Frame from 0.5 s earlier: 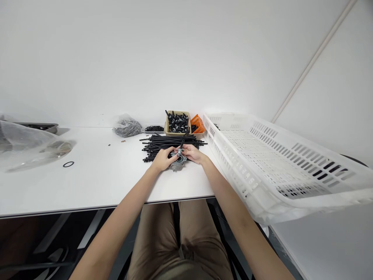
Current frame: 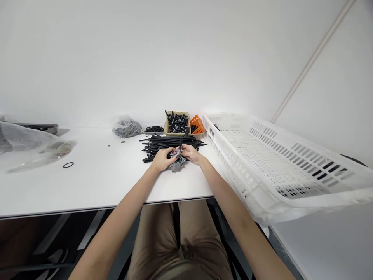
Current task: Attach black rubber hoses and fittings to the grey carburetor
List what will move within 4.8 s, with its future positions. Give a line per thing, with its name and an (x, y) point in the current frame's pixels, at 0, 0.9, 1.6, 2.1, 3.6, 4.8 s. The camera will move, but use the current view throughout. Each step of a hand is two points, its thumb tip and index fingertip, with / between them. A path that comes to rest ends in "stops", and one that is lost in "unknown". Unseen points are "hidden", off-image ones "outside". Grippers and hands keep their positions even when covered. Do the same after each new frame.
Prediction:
grey metal carburetor: (177, 161) (178, 160) (180, 157) (182, 165) (156, 144) (156, 145)
black elbow fitting with metal cap: (180, 145) (181, 144) (180, 141) (190, 151) (150, 130) (148, 130)
long black rubber hose: hidden hidden hidden hidden (187, 137) (189, 145)
left hand: (178, 156)/(177, 154) (178, 155)/(176, 155) (173, 146)/(181, 148) (181, 156)/(185, 160) (146, 139)/(153, 138) (145, 141)/(154, 140)
right hand: (179, 152)/(177, 149) (181, 148)/(178, 146) (179, 141)/(179, 140) (180, 135)/(181, 135) (192, 131)/(188, 136) (169, 144)/(173, 159)

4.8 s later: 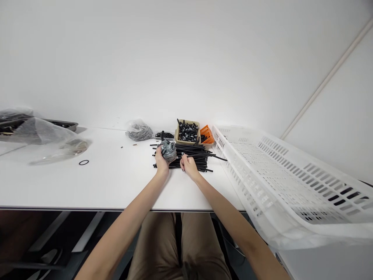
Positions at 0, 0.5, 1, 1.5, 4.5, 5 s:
grey metal carburetor: (168, 151) (168, 150) (169, 152) (167, 150) (174, 156) (178, 158)
black elbow fitting with metal cap: (163, 136) (163, 135) (163, 136) (161, 136) (174, 139) (178, 141)
long black rubber hose: (201, 154) (208, 159) (207, 165) (205, 160) (167, 145) (164, 141)
left hand: (159, 146)/(166, 146) (161, 147)/(167, 146) (161, 148)/(166, 148) (160, 148)/(168, 147) (167, 147)/(179, 151) (171, 148)/(182, 154)
right hand: (182, 152)/(184, 166) (181, 153)/(182, 170) (179, 153)/(179, 166) (181, 153)/(180, 168) (181, 155)/(179, 143) (184, 161)/(180, 142)

